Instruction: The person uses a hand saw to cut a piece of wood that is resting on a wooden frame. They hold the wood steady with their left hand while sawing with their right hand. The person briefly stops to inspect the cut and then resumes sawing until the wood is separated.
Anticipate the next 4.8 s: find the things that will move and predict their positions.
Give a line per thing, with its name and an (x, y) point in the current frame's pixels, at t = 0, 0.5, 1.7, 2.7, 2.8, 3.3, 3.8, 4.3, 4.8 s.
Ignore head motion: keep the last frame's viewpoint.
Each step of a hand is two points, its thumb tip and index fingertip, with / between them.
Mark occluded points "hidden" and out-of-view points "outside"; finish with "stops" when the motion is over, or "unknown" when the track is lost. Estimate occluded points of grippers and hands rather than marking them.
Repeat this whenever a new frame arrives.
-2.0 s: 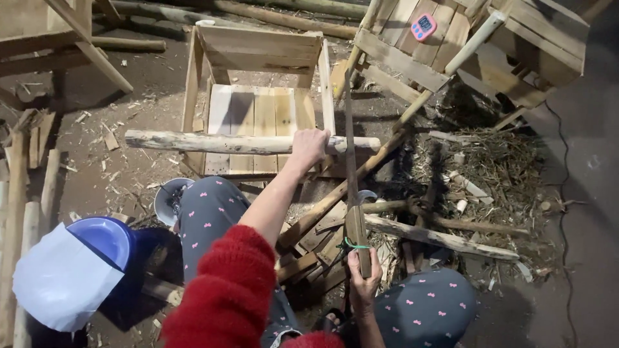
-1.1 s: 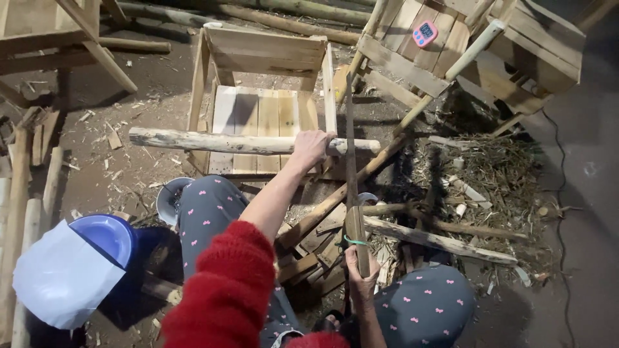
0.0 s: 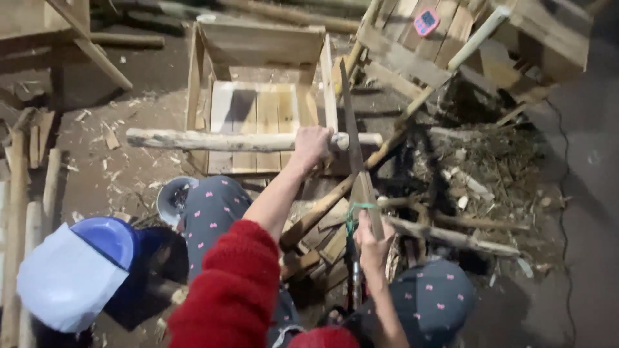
hand saw with wooden handle: (356, 159) (354, 160) (354, 198) (357, 163) (358, 165) (354, 165) (356, 166) (357, 161) (360, 148)
left hand: (321, 137)/(322, 139) (327, 154)/(322, 140) (322, 139)/(324, 138) (330, 151)/(326, 139) (329, 152)/(326, 142) (323, 142)/(322, 142) (324, 142)/(324, 144) (323, 143)/(326, 135) (328, 145)/(329, 138)
right hand: (360, 210)/(357, 233) (357, 209)/(354, 219) (355, 261)/(354, 264) (353, 216)/(348, 231) (354, 220)/(349, 227) (354, 220)/(350, 229) (357, 226)/(353, 232) (361, 213)/(360, 231) (363, 201)/(360, 217)

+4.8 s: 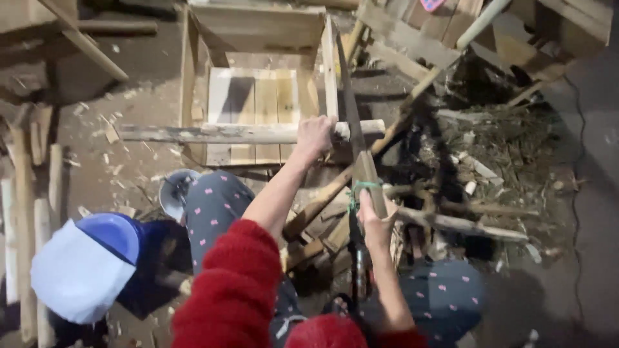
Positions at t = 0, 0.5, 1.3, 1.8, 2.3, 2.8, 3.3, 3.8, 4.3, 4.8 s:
hand saw with wooden handle: (358, 140) (360, 144) (355, 175) (351, 176) (351, 174) (352, 174) (353, 177) (353, 179) (353, 178) (356, 174)
left hand: (326, 136)/(327, 129) (327, 138)/(329, 134) (322, 133)/(324, 129) (318, 132)/(324, 120) (321, 132)/(324, 125) (318, 132)/(328, 110) (323, 147)/(319, 133) (322, 132)/(320, 133) (325, 127)/(319, 130) (320, 124)/(321, 128)
right hand: (362, 195)/(358, 211) (361, 194)/(358, 207) (353, 226)/(351, 233) (348, 235)/(348, 239) (347, 233)/(347, 243) (348, 234)/(349, 244) (348, 239)/(347, 241) (348, 240)/(347, 242) (354, 245)/(349, 234) (358, 238)/(357, 238)

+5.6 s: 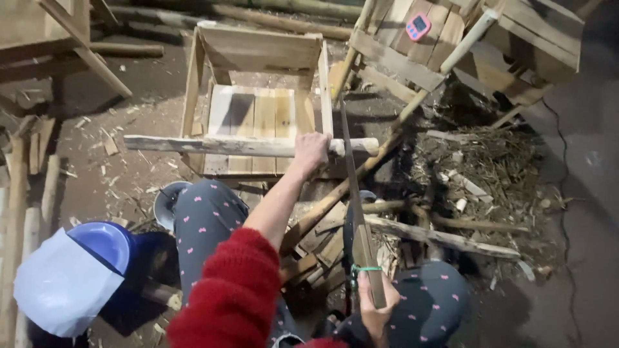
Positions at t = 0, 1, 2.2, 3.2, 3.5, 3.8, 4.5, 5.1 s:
hand saw with wooden handle: (357, 210) (355, 177) (354, 180) (352, 179) (350, 178) (351, 176) (354, 169) (353, 204)
left hand: (319, 146)/(321, 149) (203, 271)/(199, 269) (170, 276)/(175, 264) (310, 157)/(317, 140) (320, 154)/(322, 140) (321, 146)/(319, 152) (323, 153)/(323, 152) (321, 153)/(322, 151)
right hand: (360, 272)/(359, 273) (356, 234)/(354, 242) (354, 236)/(354, 244) (351, 236)/(352, 242) (351, 235)/(351, 234) (353, 232)/(352, 238) (356, 230)/(355, 239) (349, 253)/(355, 262)

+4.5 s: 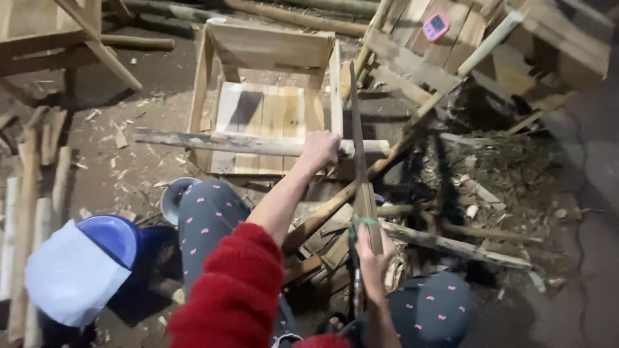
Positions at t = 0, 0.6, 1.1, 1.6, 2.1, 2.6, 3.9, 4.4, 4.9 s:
hand saw with wooden handle: (361, 172) (358, 208) (358, 206) (359, 205) (361, 179) (361, 189) (362, 204) (358, 211) (370, 221)
right hand: (361, 235)/(359, 243) (353, 256)/(358, 266) (357, 267)/(356, 268) (357, 268)/(356, 269) (356, 237)/(354, 246) (367, 249)/(365, 256) (359, 268)/(358, 270) (352, 270)/(362, 273) (364, 271)/(367, 276)

